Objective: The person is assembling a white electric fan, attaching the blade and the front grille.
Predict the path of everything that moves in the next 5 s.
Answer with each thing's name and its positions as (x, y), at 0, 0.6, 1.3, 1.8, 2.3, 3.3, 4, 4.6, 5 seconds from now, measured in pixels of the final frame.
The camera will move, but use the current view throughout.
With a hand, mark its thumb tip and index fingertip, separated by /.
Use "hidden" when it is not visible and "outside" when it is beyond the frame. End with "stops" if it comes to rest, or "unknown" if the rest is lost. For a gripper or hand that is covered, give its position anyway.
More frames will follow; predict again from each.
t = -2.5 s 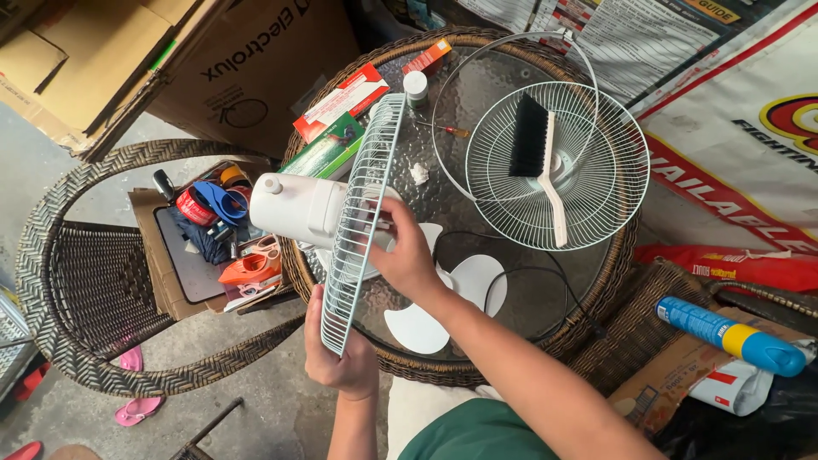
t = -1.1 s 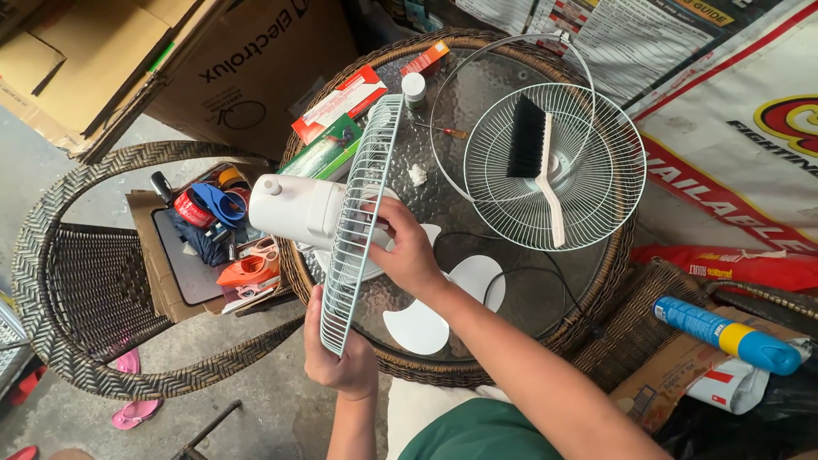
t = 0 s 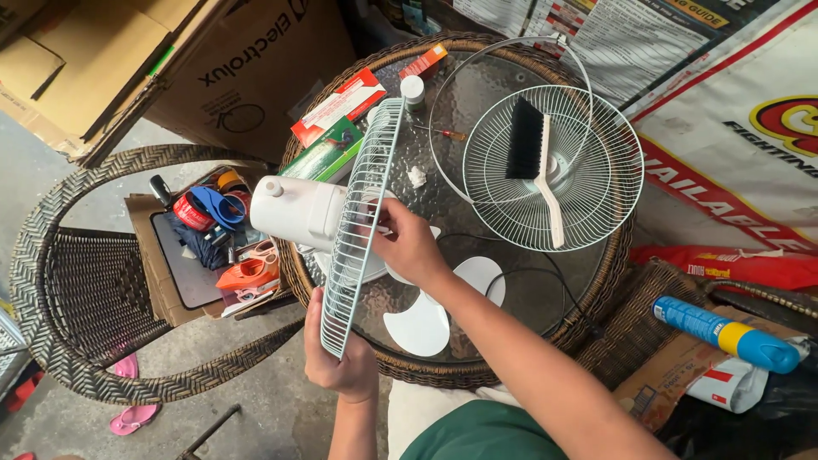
right hand: (359, 232)/(362, 213) (358, 240)/(367, 206) (360, 251)/(361, 221) (362, 240)/(372, 208) (359, 245)/(365, 203) (386, 241)/(385, 194) (364, 257)/(378, 199) (361, 229)/(377, 188) (357, 208)/(355, 217)

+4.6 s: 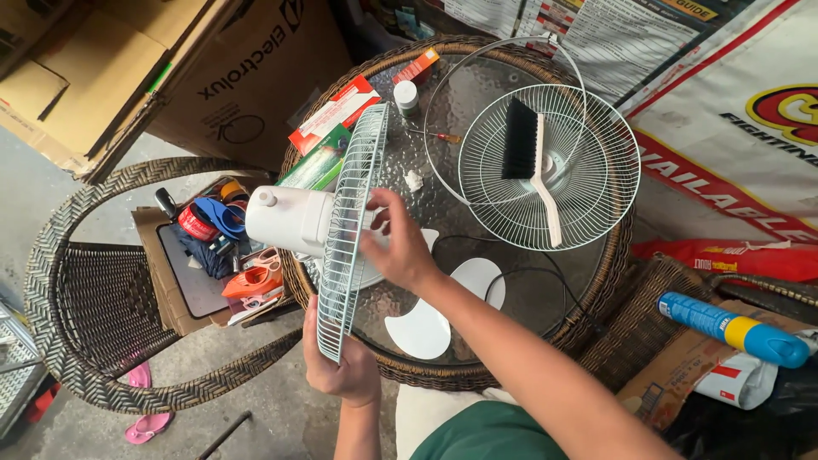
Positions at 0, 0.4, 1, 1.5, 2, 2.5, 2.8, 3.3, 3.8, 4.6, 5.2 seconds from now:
white fan body with rear grille: (327, 226) (326, 227) (336, 224) (336, 227) (336, 228) (338, 227) (333, 229) (353, 225) (375, 229) (141, 244) (330, 259)
white three-wing fan blade: (442, 293) (442, 293) (442, 293) (442, 293) (442, 293) (442, 293) (442, 293) (442, 293) (439, 292) (421, 273) (433, 329)
grille locking nut: (362, 231) hidden hidden hidden hidden hidden hidden hidden hidden (167, 246) hidden
left hand: (327, 323)/(308, 310) (331, 324)/(311, 310) (340, 322)/(317, 304) (343, 322)/(316, 307) (355, 317)/(319, 308) (354, 316)/(320, 306) (349, 341)/(317, 309) (330, 270)/(282, 250) (332, 248)/(308, 227) (185, 298)/(152, 268) (269, 336)/(241, 282)
right hand: (356, 238)/(371, 196) (353, 216)/(351, 225) (357, 225)/(356, 221) (349, 256)/(355, 208) (347, 245)/(350, 224) (348, 238)/(355, 230) (363, 247)/(360, 220) (374, 282)/(371, 247) (426, 310)/(434, 285) (394, 311)/(410, 272) (372, 403)/(382, 327)

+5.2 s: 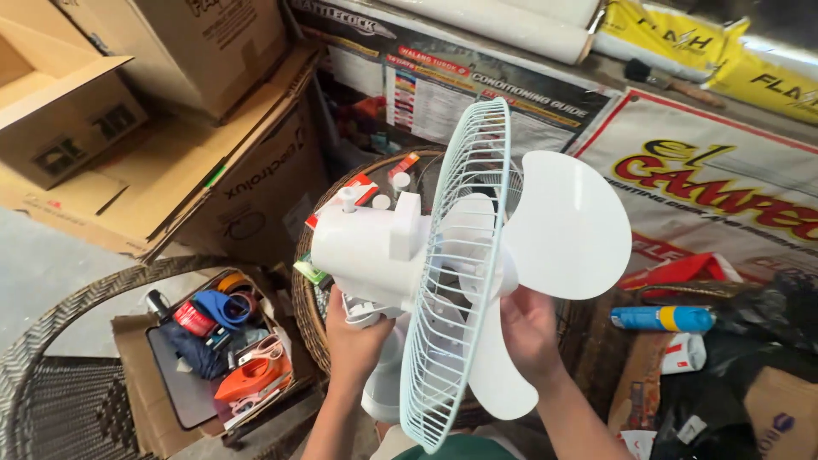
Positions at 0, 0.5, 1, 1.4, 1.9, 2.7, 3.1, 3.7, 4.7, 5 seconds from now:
white fan body with rear grille: (412, 266) (429, 263) (437, 266) (415, 254) (439, 265) (438, 276) (423, 296) (435, 281) stops
white three-wing fan blade: (511, 271) (514, 265) (499, 259) (466, 256) (496, 258) (485, 272) (458, 310) (446, 313) (473, 311) (477, 315)
left hand: (392, 313)/(365, 277) (409, 308)/(385, 273) (411, 311)/(388, 271) (413, 289)/(401, 263) (411, 311)/(393, 276) (403, 310)/(387, 281) (391, 308)/(377, 275) (355, 331)/(333, 314) (480, 325)/(470, 319) (486, 333)/(473, 327)
right hand: (502, 298)/(489, 263) (517, 301)/(506, 256) (477, 301)/(498, 258) (462, 285)/(484, 224) (478, 283)/(492, 256) (490, 278)/(480, 268) (448, 332)/(457, 301) (506, 265)/(507, 260) (506, 302)/(512, 295) (501, 300)/(477, 289)

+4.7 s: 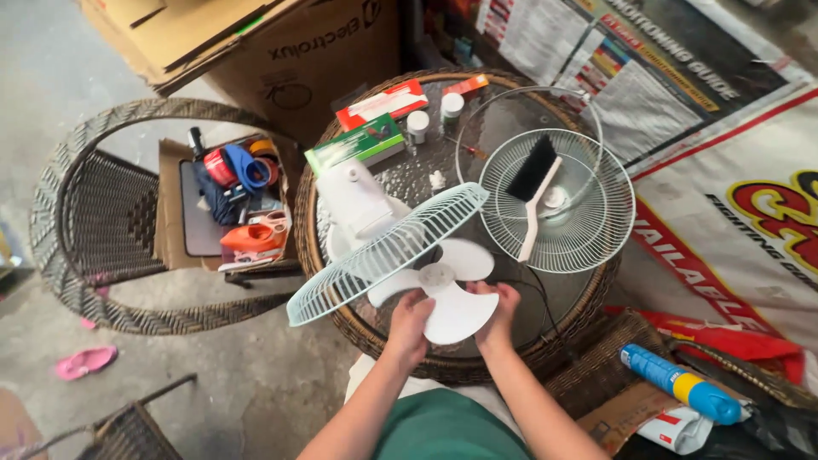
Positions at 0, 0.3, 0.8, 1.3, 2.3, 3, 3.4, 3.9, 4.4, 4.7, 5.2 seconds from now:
white three-wing fan blade: (437, 280) (418, 289) (416, 279) (413, 274) (419, 277) (421, 273) (413, 266) (418, 266) (412, 243) (416, 245) (420, 244)
left hand: (428, 298)/(426, 287) (414, 312)/(411, 298) (301, 277)/(305, 291) (345, 211)/(318, 153) (390, 256)/(392, 250) (387, 265)/(388, 258) (320, 313)/(338, 300) (352, 197)/(339, 143) (360, 205)/(344, 154) (362, 207)/(346, 155) (240, 225)/(220, 215)
right hand: (480, 288)/(493, 282) (449, 287)/(436, 262) (417, 281)/(410, 262) (402, 281)/(406, 260) (427, 269)/(416, 250) (402, 291)/(401, 264) (421, 267)/(410, 257) (407, 269)/(412, 248) (401, 253)/(406, 236) (408, 259)/(411, 241) (419, 250)/(407, 247)

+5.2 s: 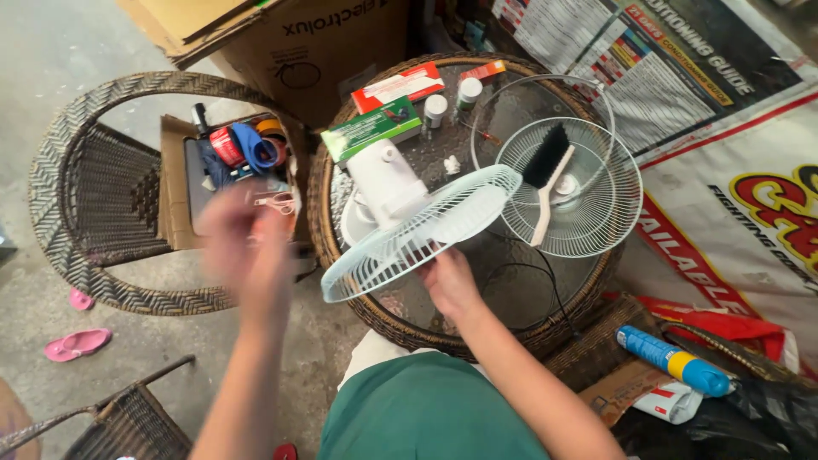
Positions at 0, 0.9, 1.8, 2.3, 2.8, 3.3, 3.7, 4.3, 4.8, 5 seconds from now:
small white blade cap: (566, 185) (569, 193) (448, 251) (429, 254) hidden hidden hidden hidden hidden hidden
left hand: (278, 209)/(258, 199) (407, 259)/(407, 246) (406, 245)/(415, 237) (417, 242)/(422, 237) stops
right hand: (436, 238)/(423, 235) (573, 182)/(588, 170) (462, 253)/(454, 244) (432, 265)/(434, 245) (450, 248)/(443, 241) (444, 252)/(446, 248) (449, 249)/(448, 247) (432, 259)/(447, 249) (443, 248)/(446, 246) (448, 242)/(441, 241)

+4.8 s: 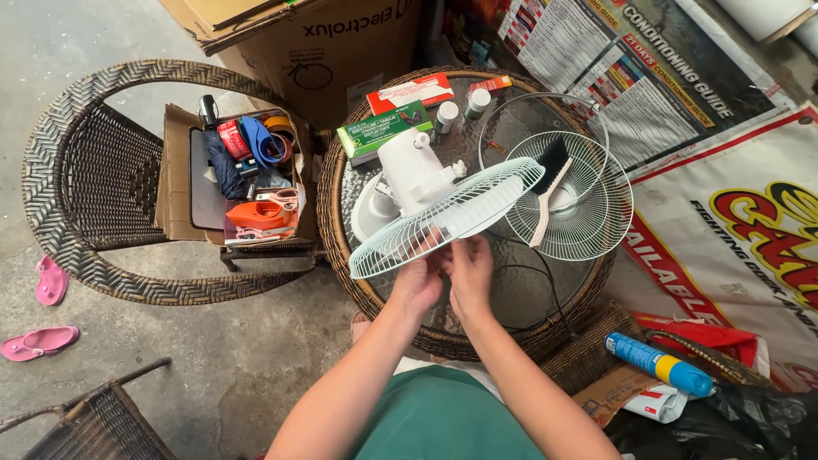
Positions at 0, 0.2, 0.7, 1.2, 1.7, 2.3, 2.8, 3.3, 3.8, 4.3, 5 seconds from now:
white three-wing fan blade: (460, 220) (460, 221) (459, 220) (459, 220) (458, 221) (453, 227) (446, 230) (454, 230) stops
left hand: (434, 232)/(439, 232) (433, 232)/(439, 231) (433, 232)/(436, 227) (434, 231)/(434, 228) (432, 233)/(435, 226) (427, 230)/(441, 227) (437, 264)/(444, 267) (400, 260)/(397, 254) (425, 278)/(430, 280) (438, 271)/(441, 269) (415, 247)/(438, 250)

